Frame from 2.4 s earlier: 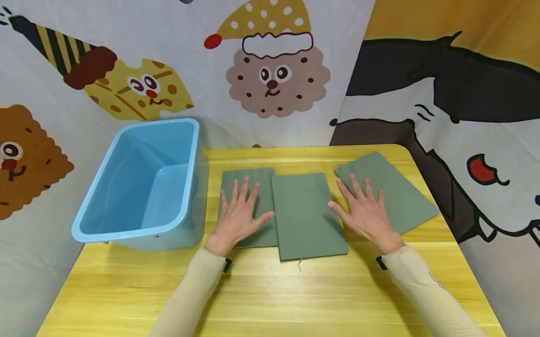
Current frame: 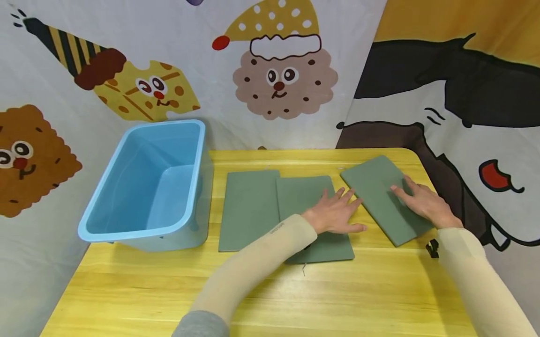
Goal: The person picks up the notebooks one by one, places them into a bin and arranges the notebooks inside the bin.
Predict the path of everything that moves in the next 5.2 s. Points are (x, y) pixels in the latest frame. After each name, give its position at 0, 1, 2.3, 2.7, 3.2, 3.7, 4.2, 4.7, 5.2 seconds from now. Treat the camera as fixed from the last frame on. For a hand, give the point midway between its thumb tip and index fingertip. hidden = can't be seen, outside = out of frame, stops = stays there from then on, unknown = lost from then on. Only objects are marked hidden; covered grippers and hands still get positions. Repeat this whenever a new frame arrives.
green notebook: (391, 198) (383, 204) (396, 199) (396, 203) (377, 205) (344, 202) (314, 201) (285, 200) (268, 196)
left hand: (367, 214) (360, 216) (350, 207) (333, 196) (302, 184) (257, 171) (180, 168) (100, 176) (102, 186)
right hand: (406, 181) (396, 195) (415, 186) (420, 191) (404, 194) (370, 191) (344, 187) (316, 182) (299, 179)

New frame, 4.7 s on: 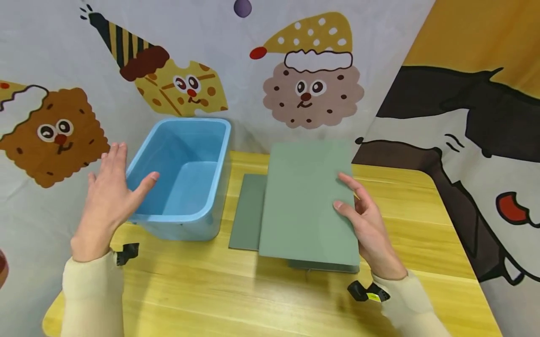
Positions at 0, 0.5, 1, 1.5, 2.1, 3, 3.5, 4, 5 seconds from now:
green notebook: (309, 201) (291, 197) (281, 197) (253, 182) (217, 169) (194, 176) (186, 179) (203, 198) (203, 198)
blue plastic bin: (177, 179) (178, 178) (183, 180) (189, 183) stops
left hand: (139, 159) (135, 171) (146, 178) (149, 182) (145, 179) unknown
right hand: (339, 188) (323, 184) (314, 181) (286, 163) (244, 149) (208, 157) (198, 162) (241, 164) (339, 208)

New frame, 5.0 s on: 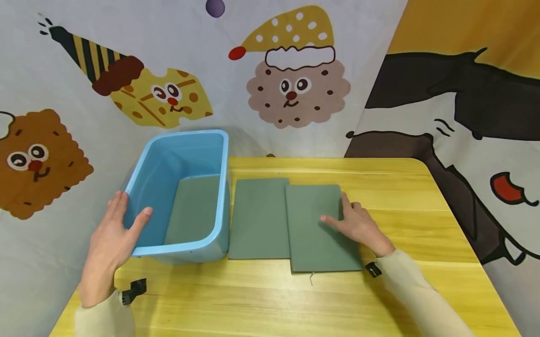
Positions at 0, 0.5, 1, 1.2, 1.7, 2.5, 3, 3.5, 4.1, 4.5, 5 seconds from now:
green notebook: (321, 227) (322, 227) (322, 227) (321, 227) (325, 219) (336, 213) (341, 216) (343, 217) (345, 213) (340, 216) (317, 215)
right hand: (336, 205) (329, 212) (327, 211) (325, 212) (332, 204) (344, 199) (350, 197) (358, 196) (366, 190) (365, 187) (349, 183)

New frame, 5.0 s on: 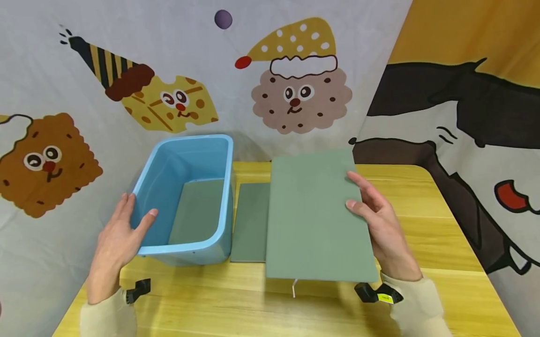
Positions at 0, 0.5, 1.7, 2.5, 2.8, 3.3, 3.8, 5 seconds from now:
green notebook: (318, 214) (289, 210) (229, 185) (206, 190) (197, 190) (188, 192) (183, 193) (197, 211)
right hand: (350, 187) (323, 180) (264, 159) (229, 161) (220, 160) (206, 161) (198, 163) (260, 199)

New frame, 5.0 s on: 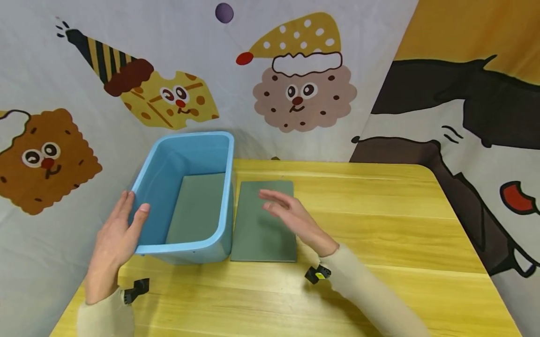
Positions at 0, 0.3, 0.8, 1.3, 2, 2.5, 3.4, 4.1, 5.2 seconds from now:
green notebook: (265, 221) (265, 221) (265, 221) (265, 221) (262, 224) (261, 239) (272, 235) (265, 239) (255, 233)
right hand: (263, 197) (285, 203) (301, 204) (286, 206) (281, 206) (284, 201) (285, 205) (279, 218) (308, 206)

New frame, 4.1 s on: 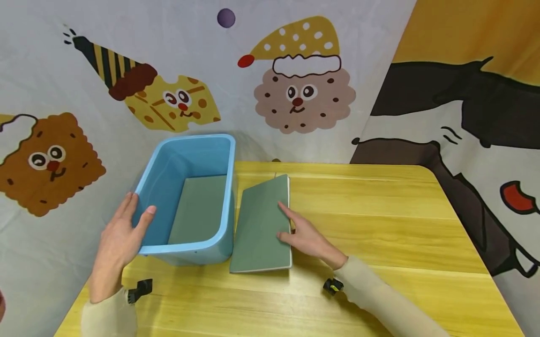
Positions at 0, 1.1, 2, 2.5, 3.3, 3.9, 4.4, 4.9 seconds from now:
green notebook: (263, 226) (286, 217) (291, 204) (259, 190) (204, 184) (185, 190) (181, 191) (198, 197)
right hand: (280, 218) (308, 206) (322, 192) (297, 176) (229, 167) (201, 170) (195, 172) (193, 174)

